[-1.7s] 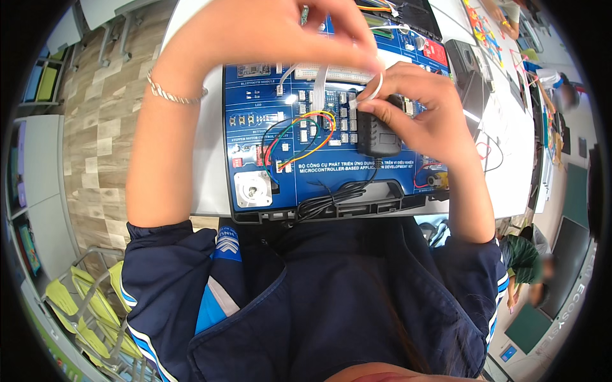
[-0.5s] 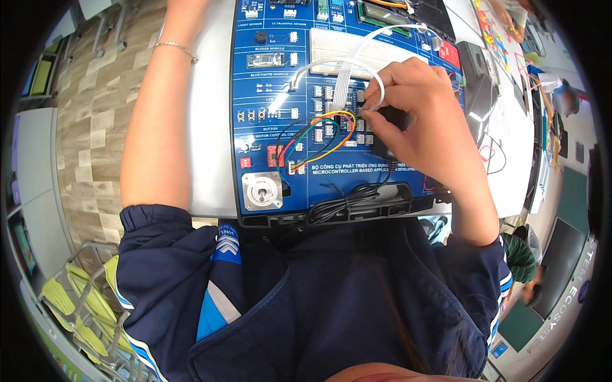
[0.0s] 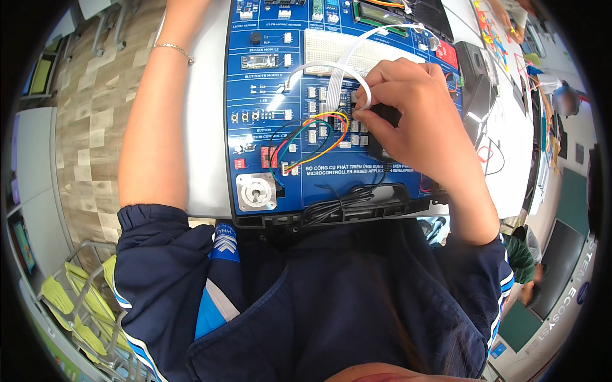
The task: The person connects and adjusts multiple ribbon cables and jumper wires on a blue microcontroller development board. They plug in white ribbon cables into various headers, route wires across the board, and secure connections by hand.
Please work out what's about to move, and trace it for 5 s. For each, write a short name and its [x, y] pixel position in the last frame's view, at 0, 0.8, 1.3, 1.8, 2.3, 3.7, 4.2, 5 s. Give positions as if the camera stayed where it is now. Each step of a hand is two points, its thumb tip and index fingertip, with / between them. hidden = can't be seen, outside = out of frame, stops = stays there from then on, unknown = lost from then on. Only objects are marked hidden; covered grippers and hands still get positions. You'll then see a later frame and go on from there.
short white ribbon cable: [338, 66] [318, 92] stops
left hand: outside outside outside outside outside outside outside [228, 8]/outside
right hand: [366, 113]/[369, 110] [536, 336]/[496, 322] [550, 326]/[511, 311] [540, 332]/[515, 300] [538, 301]/[500, 296] [370, 190]/[372, 169] [369, 192]/[371, 171] [368, 195]/[369, 173]

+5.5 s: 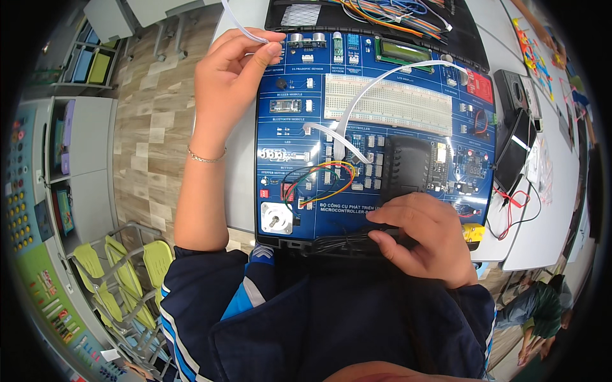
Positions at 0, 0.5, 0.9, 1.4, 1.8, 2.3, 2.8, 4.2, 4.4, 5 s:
pale lilac-white ribbon cable: [228, 10] [252, 15] [248, 118] [235, 131] [207, 111] [256, 143] [340, 151] [374, 101] [373, 108] [376, 103]
left hand: [276, 49]/[279, 38] [278, 51]/[278, 36] [293, 71]/[296, 56] [293, 102]/[301, 91] [288, 99]/[299, 89] [299, 110]/[310, 98] [302, 107]/[305, 99] [297, 109]/[304, 100] [292, 111]/[303, 100] [298, 100]/[306, 94]

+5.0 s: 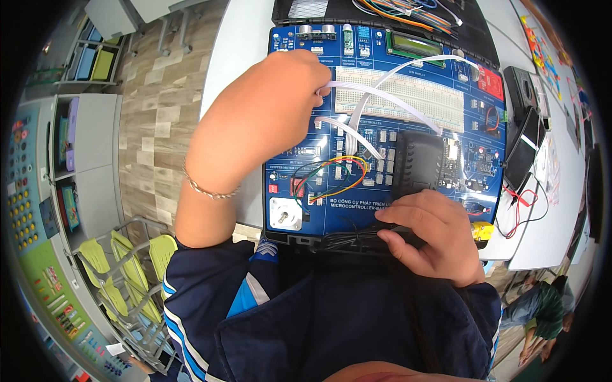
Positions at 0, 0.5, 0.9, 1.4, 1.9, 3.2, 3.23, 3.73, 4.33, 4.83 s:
pale lilac-white ribbon cable: [386, 96] [389, 104] [384, 97] [384, 95] [387, 93] [397, 70] [395, 69] [390, 70] stops
left hand: [307, 93]/[314, 87] [305, 108]/[315, 97] [312, 99]/[315, 88] [311, 103]/[311, 93] [310, 98]/[307, 91] [322, 98]/[329, 91] [323, 99]/[329, 92] [321, 92]/[327, 86] [324, 89]/[323, 86] [320, 49]/[317, 51]
right hand: [385, 234]/[384, 216] [385, 235]/[385, 215] [384, 236]/[384, 217] [384, 237]/[383, 217] [383, 232]/[384, 216] [445, 118]/[446, 112] [442, 118]/[443, 113] [411, 118]/[407, 95] [428, 117]/[425, 99] [414, 125]/[408, 111]

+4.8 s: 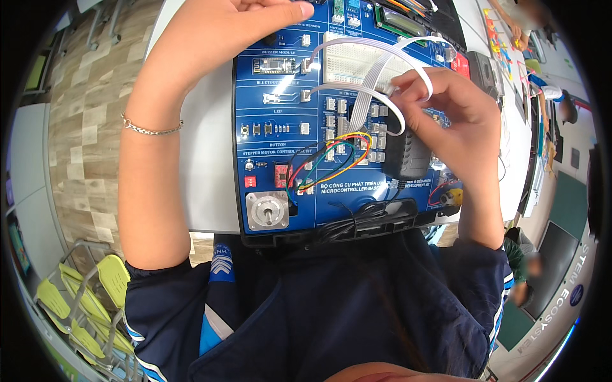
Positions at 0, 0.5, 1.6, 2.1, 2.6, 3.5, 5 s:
pale lilac-white ribbon cable: [384, 47] [379, 51] [377, 86] [376, 78] [389, 88] [382, 95] [392, 91]
left hand: [304, 12]/[290, 17] outside outside outside outside outside outside
right hand: [403, 101]/[401, 87] [395, 113]/[393, 102] [423, 107]/[421, 90] [413, 112]/[411, 87] [418, 131]/[435, 121] [423, 170]/[422, 152] [420, 166]/[419, 150]

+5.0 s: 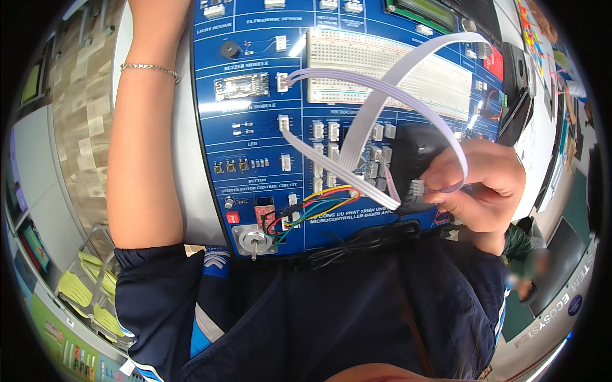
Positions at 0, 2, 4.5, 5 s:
pale lilac-white ribbon cable: [406, 97] [442, 55] [416, 77] [422, 73]
right hand: [429, 195]/[430, 180] [433, 179]/[439, 165] [417, 195]/[431, 182] [411, 203]/[416, 195]

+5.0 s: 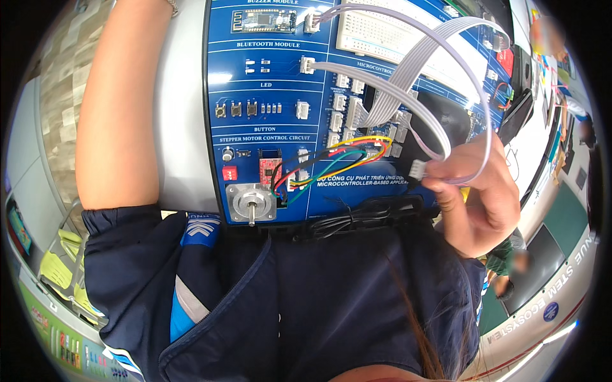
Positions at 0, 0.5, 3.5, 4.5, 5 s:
pale lilac-white ribbon cable: [449, 50] [459, 40] [427, 47] [300, 62] [300, 62]
right hand: [425, 174]/[433, 165] [412, 154]/[417, 147] [367, 140]/[364, 130] outside unknown

